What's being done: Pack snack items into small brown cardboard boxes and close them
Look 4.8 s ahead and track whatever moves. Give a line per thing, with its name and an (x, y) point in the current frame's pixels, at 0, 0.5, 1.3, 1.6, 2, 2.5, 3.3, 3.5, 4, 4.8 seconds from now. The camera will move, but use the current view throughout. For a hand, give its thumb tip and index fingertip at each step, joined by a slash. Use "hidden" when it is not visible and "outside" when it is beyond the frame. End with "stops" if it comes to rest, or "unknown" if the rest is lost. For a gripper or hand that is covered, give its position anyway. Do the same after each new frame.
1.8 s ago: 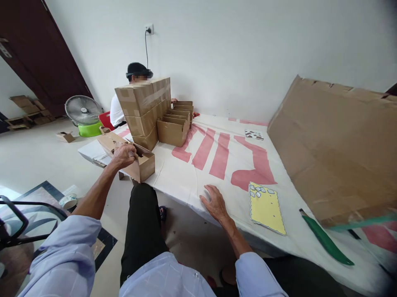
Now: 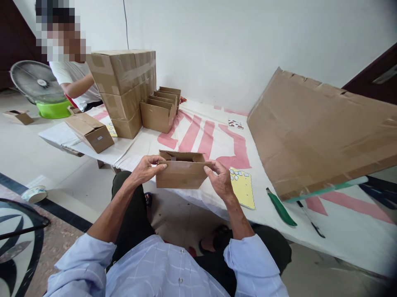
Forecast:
left hand: (167, 165)/(166, 167) (168, 166)/(168, 168) (168, 165)/(176, 163) (170, 165)/(179, 164) (170, 162)/(179, 163) (179, 165)/(179, 164) (181, 166)/(175, 168) (180, 167)/(175, 170) (171, 173)/(173, 161) (174, 178)/(172, 157)
right hand: (204, 166)/(203, 163) (173, 161)/(175, 160) (193, 168)/(192, 169) (187, 171)/(184, 170) (181, 178)/(178, 179) (186, 170)/(184, 167) (185, 165)/(187, 163) (186, 166)/(188, 168) (189, 185)/(187, 182) (196, 175)/(188, 173)

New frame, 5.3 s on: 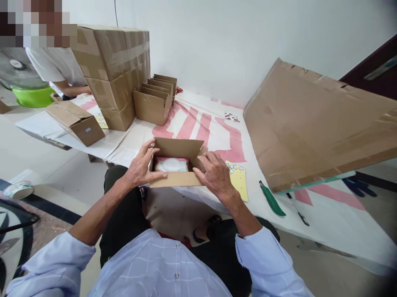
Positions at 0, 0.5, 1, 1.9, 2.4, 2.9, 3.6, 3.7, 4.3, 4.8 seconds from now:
small open brown cardboard box: (177, 163) (178, 172) (176, 174) (177, 165) (178, 166) (177, 172) (180, 171) (182, 168) (193, 180) (193, 180)
pink and teal soft packet: (171, 165) (171, 165) (168, 169) (168, 166) (172, 166) (178, 162) (189, 156) (197, 152) (186, 197) (191, 202)
left hand: (167, 176)/(161, 151) (166, 187)/(159, 157) (166, 187)/(158, 155) (162, 185)/(160, 147) (161, 183)/(166, 160) (168, 177)/(169, 157) (167, 165)/(172, 143) (166, 164)/(173, 146) (174, 179)/(170, 132) (179, 190)/(178, 146)
right hand: (195, 167)/(197, 162) (192, 170)/(195, 168) (180, 175)/(181, 163) (180, 171)/(174, 163) (179, 172)/(172, 160) unknown

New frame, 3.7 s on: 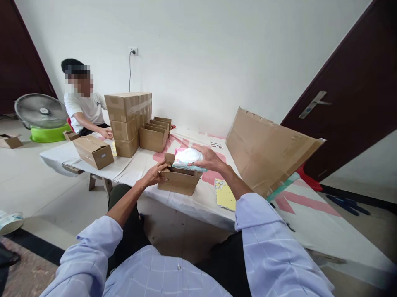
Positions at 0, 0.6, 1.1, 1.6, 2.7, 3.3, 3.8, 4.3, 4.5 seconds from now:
small open brown cardboard box: (179, 178) (186, 163) stops
pink and teal soft packet: (188, 159) (182, 170) (184, 168) (179, 186) (179, 173) (177, 181) (181, 165) (184, 155) (185, 161)
left hand: (166, 180)/(171, 166) (175, 180)/(170, 150) (178, 184)/(176, 159) (176, 195)/(175, 181) (165, 165)/(172, 166) (165, 169)/(173, 174) (167, 152)/(174, 155) (168, 142)/(179, 146) (170, 148)/(180, 154)
right hand: (189, 164)/(187, 149) (189, 166)/(187, 150) (193, 174)/(192, 163) (184, 187)/(183, 182) (187, 172)/(183, 167) (190, 177)/(183, 176) (196, 165)/(186, 161) unknown

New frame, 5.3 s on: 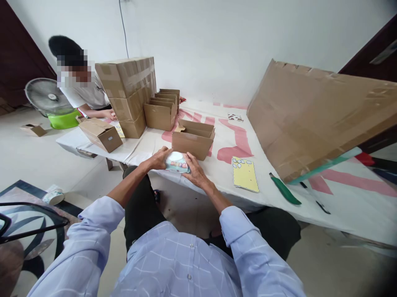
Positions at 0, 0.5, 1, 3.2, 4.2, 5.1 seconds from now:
small open brown cardboard box: (193, 139) (193, 139) (193, 139) (197, 172) (196, 167) (197, 167)
pink and teal soft packet: (177, 163) (174, 160) (161, 130) (161, 121) stops
left hand: (165, 167)/(175, 152) (164, 165)/(170, 153) (154, 137)/(156, 126) (169, 164)/(174, 155) (183, 164)/(186, 159) (179, 178)/(175, 146)
right hand: (181, 173)/(181, 154) (187, 169)/(187, 158) (200, 171)/(197, 167) (209, 191)/(217, 179) (211, 172)/(210, 162) (215, 167)/(219, 169)

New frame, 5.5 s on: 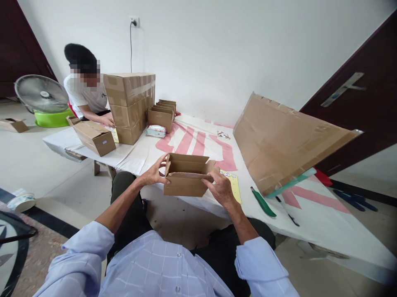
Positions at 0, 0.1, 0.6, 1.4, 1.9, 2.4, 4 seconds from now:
small open brown cardboard box: (187, 175) (187, 175) (187, 173) (168, 152) (163, 145) (158, 139) (159, 124)
left hand: (170, 183)/(169, 150) (170, 183)/(169, 151) (171, 180)/(164, 149) (176, 173)/(170, 164) (170, 160)/(161, 156) (169, 154)/(153, 148) (165, 137)/(157, 136)
right hand: (203, 176)/(206, 180) (203, 176)/(206, 180) (203, 175)/(206, 178) (177, 154)/(175, 155) (172, 159)/(169, 149) (184, 170)/(180, 164) (190, 182)/(188, 182)

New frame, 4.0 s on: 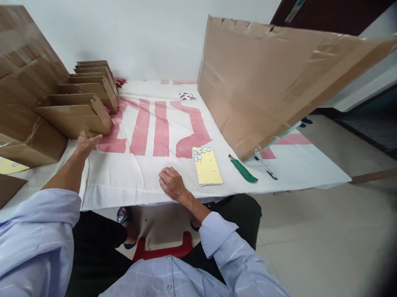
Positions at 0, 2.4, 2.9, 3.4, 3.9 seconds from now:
small open brown cardboard box: (76, 116) (66, 122) stops
small closed brown cardboard box with label: (9, 190) outside (5, 176) (38, 173) (116, 165)
left hand: (106, 129)/(93, 132) outside outside outside (94, 176)/(86, 163)
right hand: (161, 179)/(158, 179) (168, 177)/(166, 177) (161, 178)/(159, 176) (164, 178)/(164, 176) (143, 172)/(147, 154)

